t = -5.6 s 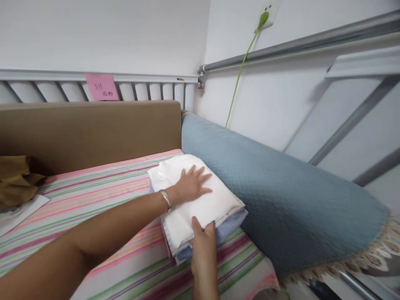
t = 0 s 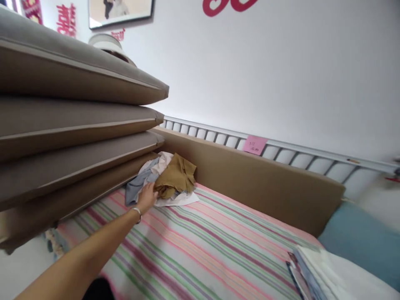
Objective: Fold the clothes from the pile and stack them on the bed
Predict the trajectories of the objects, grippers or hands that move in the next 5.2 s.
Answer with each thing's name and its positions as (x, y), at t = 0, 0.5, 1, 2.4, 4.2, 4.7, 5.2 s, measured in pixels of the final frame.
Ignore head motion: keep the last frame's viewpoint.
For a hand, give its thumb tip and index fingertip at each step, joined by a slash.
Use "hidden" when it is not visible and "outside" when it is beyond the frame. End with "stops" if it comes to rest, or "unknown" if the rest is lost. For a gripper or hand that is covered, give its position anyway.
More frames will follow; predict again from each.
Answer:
mustard brown blouse: (176, 176) (183, 191) (195, 218) (147, 273) hidden (208, 247) (215, 298)

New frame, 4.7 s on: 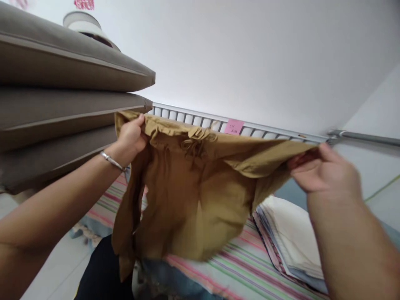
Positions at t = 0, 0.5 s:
mustard brown blouse: (194, 192) (199, 220)
left hand: (144, 118)/(151, 117) (141, 202)/(142, 201)
right hand: (314, 148)/(312, 147) (267, 238)/(262, 236)

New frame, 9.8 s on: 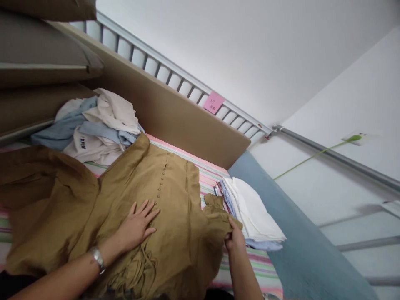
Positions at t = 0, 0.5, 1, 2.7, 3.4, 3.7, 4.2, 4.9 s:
mustard brown blouse: (141, 217) (139, 211) (142, 205) (136, 214) (135, 215) (134, 214) (137, 214) (132, 212)
left hand: (156, 227)/(160, 210) (153, 197)/(157, 198) (151, 190)/(155, 192) (150, 197)/(150, 194) unknown
right hand: (228, 214)/(228, 216) (192, 185)/(191, 185) (194, 174)/(193, 174) outside (189, 297)/(183, 295) (187, 285)/(185, 274) outside/(185, 277) (161, 254)/(163, 234)

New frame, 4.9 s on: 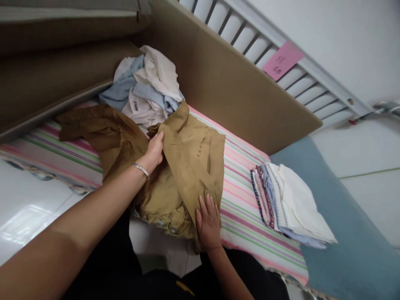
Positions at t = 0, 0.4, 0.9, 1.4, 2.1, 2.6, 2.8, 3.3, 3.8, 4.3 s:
mustard brown blouse: (175, 173) (176, 176) (188, 180) (184, 175) (182, 179) (179, 181) (178, 182) (181, 185) (183, 189) (185, 189)
left hand: (163, 132)/(166, 131) (160, 134)/(160, 135) (184, 134)/(175, 123) (221, 154)/(224, 151) (198, 148)/(200, 141) (141, 216)/(134, 204) (140, 231)/(133, 223) (154, 223)/(147, 220) (155, 227)/(145, 231) (182, 240)/(182, 228)
right hand: (197, 212)/(199, 198) (205, 202)/(207, 190) (208, 205)/(208, 192) unknown

